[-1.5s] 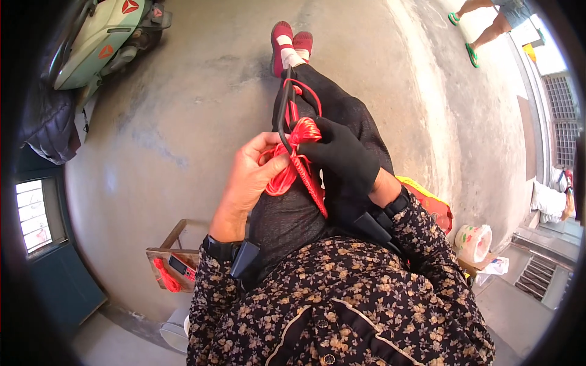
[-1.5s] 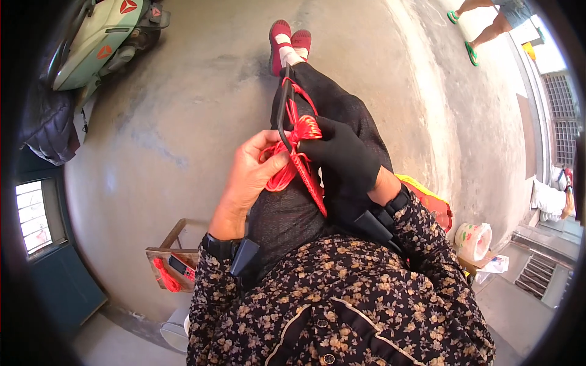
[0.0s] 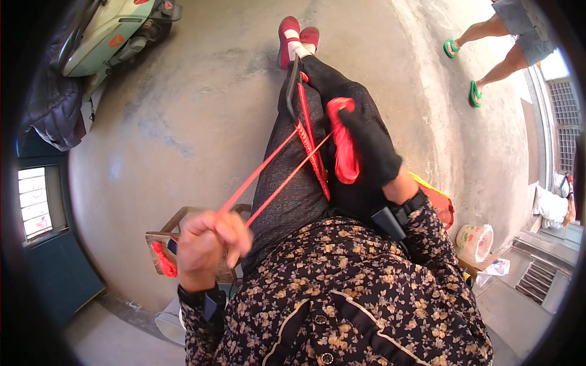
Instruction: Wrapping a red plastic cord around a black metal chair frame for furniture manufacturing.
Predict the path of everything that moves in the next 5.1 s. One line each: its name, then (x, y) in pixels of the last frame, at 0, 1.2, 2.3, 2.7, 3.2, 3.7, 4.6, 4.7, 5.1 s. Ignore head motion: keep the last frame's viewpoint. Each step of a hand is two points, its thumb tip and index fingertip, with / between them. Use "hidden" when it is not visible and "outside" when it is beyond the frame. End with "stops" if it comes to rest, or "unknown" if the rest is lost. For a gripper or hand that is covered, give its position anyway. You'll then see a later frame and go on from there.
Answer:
red plastic cord bundle: (343, 142) (136, 233) (261, 120) (363, 93) (354, 149) (360, 139) (240, 111) (209, 118) (186, 159)
left hand: (210, 239)/(233, 232) (95, 221)/(112, 207) (262, 132)/(254, 116) (265, 134)/(273, 119) (238, 160)/(261, 157) (229, 181)/(248, 181) (205, 111)/(221, 102) (177, 116)/(196, 102) (171, 159)/(172, 127)
right hand: (344, 117)/(331, 112) (293, 191)/(294, 177) (305, 126)/(306, 111) (383, 87)/(372, 76) (348, 121)/(330, 123) (369, 115)/(354, 106) (316, 94)/(332, 63) (315, 96)/(334, 60) (320, 168)/(313, 163)

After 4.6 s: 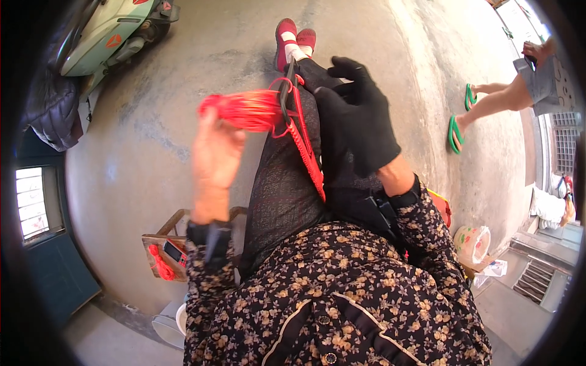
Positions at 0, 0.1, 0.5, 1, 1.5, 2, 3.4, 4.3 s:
red plastic cord bundle: (241, 111) (210, 116) (187, 157) (270, 137) (295, 120) (421, 164) (295, 115) (252, 143)
left hand: (207, 109)/(222, 101) (179, 113)/(197, 101) (172, 156)/(173, 124) (283, 136)/(259, 114) (292, 134)/(290, 115) (230, 110)/(276, 99) (282, 124)/(285, 112) (272, 146)/(256, 119)
right hand: (317, 95)/(334, 66) (316, 97)/(336, 62) (321, 167)/(314, 162) (344, 119)/(335, 115) (303, 121)/(300, 112) (451, 130)/(391, 129) (309, 126)/(304, 104) (339, 140)/(336, 136)

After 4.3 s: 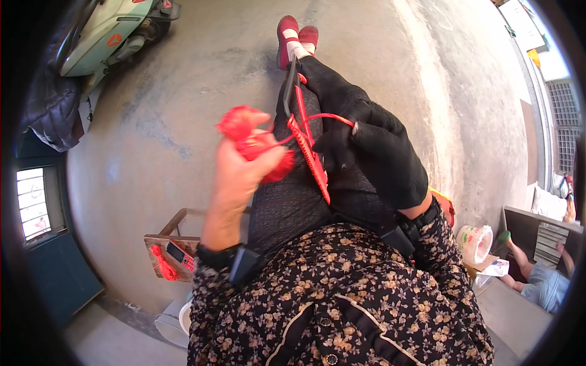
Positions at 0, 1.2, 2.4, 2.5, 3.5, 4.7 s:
red plastic cord bundle: (256, 144) (381, 88) (309, 162) (309, 162) (307, 169) (430, 176)
black metal frame partly wrapped in red cord: (301, 130) (301, 130) (276, 128) (274, 128) (273, 136) (299, 117)
left hand: (277, 147)/(260, 119) (278, 133)/(282, 108) (247, 135)/(257, 127) (247, 130)/(258, 122) (270, 149)/(279, 142) (180, 187)/(175, 130)
right hand: (347, 142)/(344, 138) (421, 146)/(420, 149) (305, 181)/(309, 152) (304, 182)/(307, 153) (306, 181)/(309, 163) (435, 157)/(425, 146)

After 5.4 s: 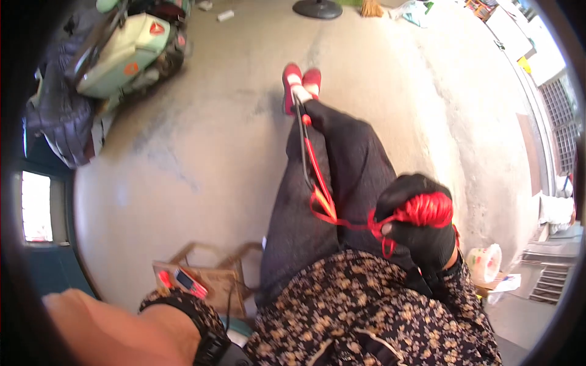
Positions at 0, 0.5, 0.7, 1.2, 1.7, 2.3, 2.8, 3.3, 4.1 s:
red plastic cord bundle: (419, 211) (394, 194) (384, 182) (435, 213) (364, 169) (303, 179) (230, 209) (276, 211) (288, 198)
black metal frame partly wrapped in red cord: (311, 169) (311, 169) (311, 169) (311, 169) (311, 169) (305, 165) (301, 163) (304, 168) (297, 164)
left hand: (183, 308)/(174, 279) (139, 248)/(132, 228) (189, 209)/(187, 187) (341, 252)/(348, 223) (253, 176)/(264, 177) (301, 188)/(304, 176) (187, 204)/(207, 174) (290, 203)/(281, 186) (302, 189)/(294, 176)
right hand: (375, 232)/(383, 212) (364, 193)/(369, 194) (367, 182)/(368, 176) (469, 197)/(442, 185) (354, 169)/(353, 145) (316, 187)/(308, 152) (295, 182)/(286, 153) (338, 238)/(336, 237) (335, 217)/(337, 223)

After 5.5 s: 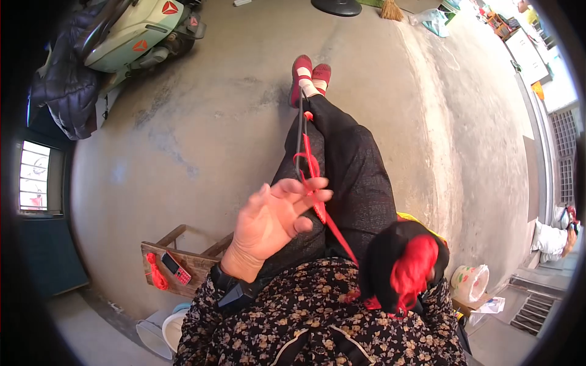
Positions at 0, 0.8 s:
red plastic cord bundle: (411, 272) (365, 197)
left hand: (261, 185)/(297, 181) (255, 232)/(264, 246)
right hand: (401, 251)/(388, 218) (364, 174)/(349, 170)

